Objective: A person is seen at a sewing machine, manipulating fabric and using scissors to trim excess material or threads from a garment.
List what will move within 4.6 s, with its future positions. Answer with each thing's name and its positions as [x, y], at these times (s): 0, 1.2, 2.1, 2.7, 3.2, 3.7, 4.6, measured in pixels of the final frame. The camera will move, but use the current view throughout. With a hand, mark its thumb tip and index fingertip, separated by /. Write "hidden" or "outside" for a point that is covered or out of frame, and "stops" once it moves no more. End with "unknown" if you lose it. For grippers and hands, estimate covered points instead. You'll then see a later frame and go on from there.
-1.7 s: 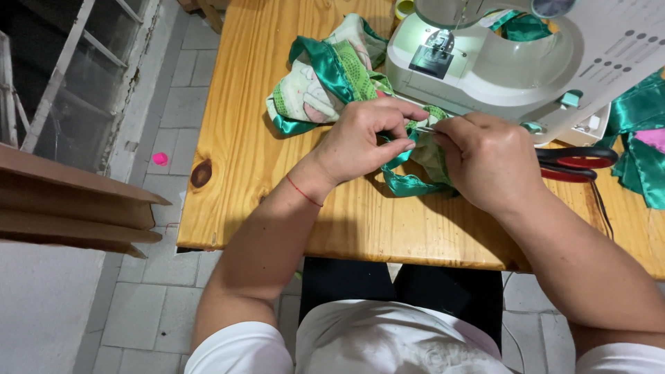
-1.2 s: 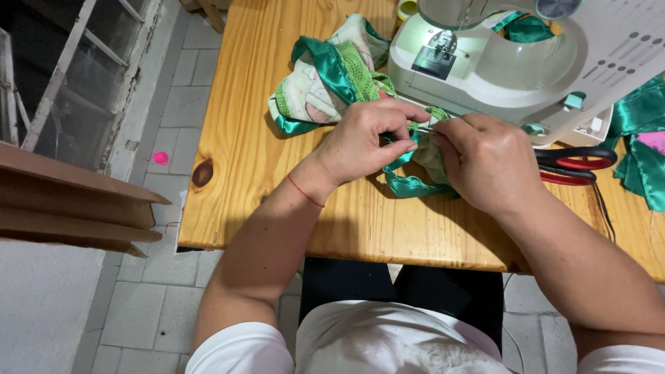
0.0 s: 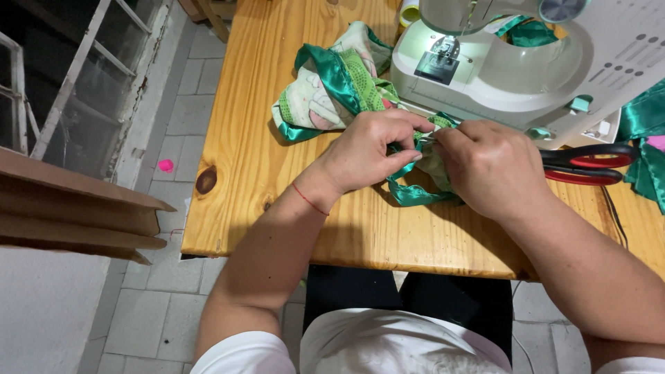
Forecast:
red and black scissors: [551, 162] [553, 165] [551, 160] [550, 156] [502, 150] [460, 145] [469, 131]
left hand: [421, 156]/[404, 160] [412, 158]/[396, 160] [409, 158]/[395, 161] [410, 158]/[395, 160] [403, 167]/[393, 170] [424, 167]/[418, 149] [427, 157]/[420, 162]
right hand: [442, 138]/[455, 148] [443, 143]/[447, 142] [454, 145]/[449, 144] [459, 143]/[446, 145] [438, 140]/[456, 99] [441, 151]/[437, 132] [453, 132]/[446, 131]

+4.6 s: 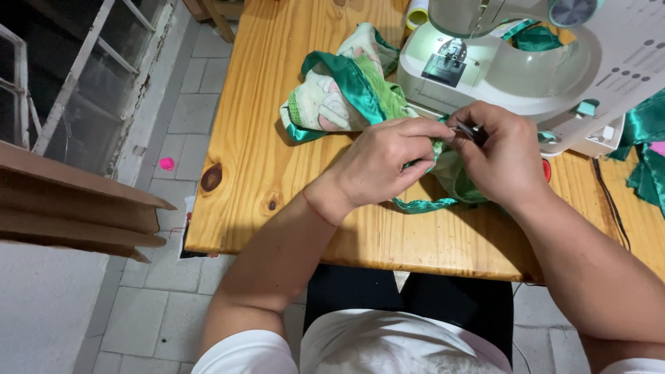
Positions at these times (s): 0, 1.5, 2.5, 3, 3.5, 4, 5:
red and black scissors: [475, 134] [559, 165] [563, 165] [556, 169] stops
left hand: [432, 159]/[426, 163] [420, 148]/[416, 154] [411, 154]/[402, 157] [410, 156]/[401, 159] [409, 159]/[404, 161] [407, 160]/[403, 161] [405, 163]/[400, 164]
right hand: [458, 134]/[452, 133] [453, 143]/[453, 141] [450, 142]/[454, 141] [447, 145]/[452, 147] [449, 142]/[449, 145] [454, 151]/[449, 146] [446, 146]/[452, 149]

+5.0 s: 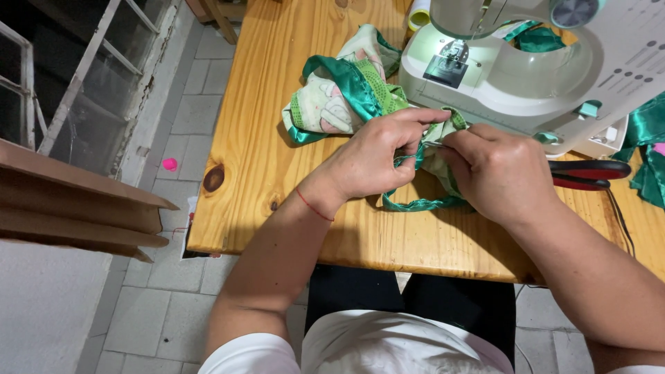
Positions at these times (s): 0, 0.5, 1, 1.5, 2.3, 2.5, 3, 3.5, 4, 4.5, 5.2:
right hand: [448, 146]/[454, 150] [457, 148]/[452, 149] [451, 146]/[453, 148] [446, 149]/[451, 150] [456, 150]/[455, 155] [452, 145]/[450, 150] [450, 147]/[449, 149] [446, 148]/[451, 151] [450, 147]/[453, 155] [461, 153]/[454, 158] [447, 150]/[451, 151]

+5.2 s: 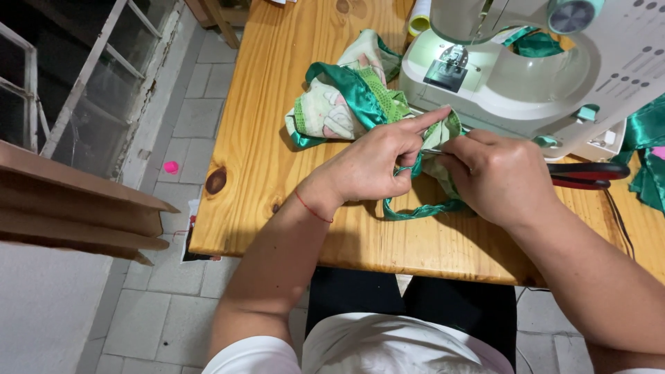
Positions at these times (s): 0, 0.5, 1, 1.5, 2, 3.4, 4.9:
red and black scissors: [558, 173] [557, 172] [552, 162] [554, 166] [540, 171] [494, 136] [538, 169]
patterned garment with green satin trim: [384, 109] [384, 110] [386, 111] [392, 114] [396, 116] [407, 120] [395, 114]
left hand: [401, 175]/[390, 165] [402, 176]/[392, 168] [410, 177]/[399, 176] [399, 173]/[396, 174] [429, 164]/[423, 161] [432, 147]/[407, 143] [429, 159]/[431, 161]
right hand: [447, 154]/[451, 155] [449, 153]/[451, 156] [446, 145]/[465, 109] [466, 141]/[460, 136] [446, 150]/[447, 142] [471, 137]/[466, 137] [450, 142]/[450, 125]

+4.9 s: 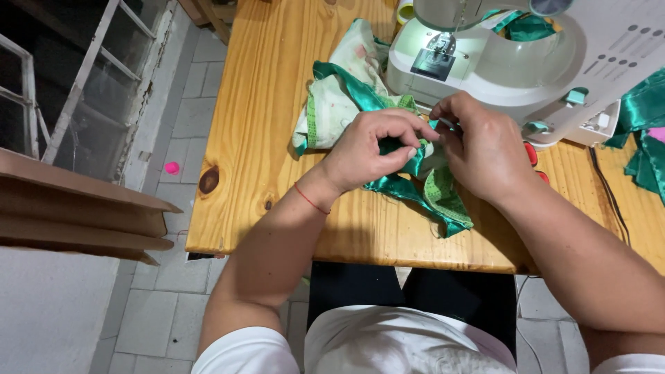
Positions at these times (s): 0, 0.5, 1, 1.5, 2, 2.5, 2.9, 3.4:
red and black scissors: [529, 156] [558, 148] [553, 165] [549, 158] [554, 155] [548, 165] stops
patterned garment with green satin trim: [382, 106] [408, 149] [410, 149] [411, 152] [402, 150] [404, 151] [405, 152] [410, 157]
left hand: [417, 150]/[419, 152] [406, 140]/[406, 148] [404, 140]/[405, 149] [404, 144]/[404, 152] [391, 147]/[387, 149] [390, 149]/[386, 150] [391, 151]/[388, 152] [394, 157]/[392, 158]
right hand: [440, 132]/[439, 114] [459, 132]/[443, 118] [442, 144]/[441, 145] [442, 141]/[446, 144] [443, 137]/[445, 134] [435, 143]/[438, 140] [434, 145]/[437, 144] [445, 150]/[441, 150]

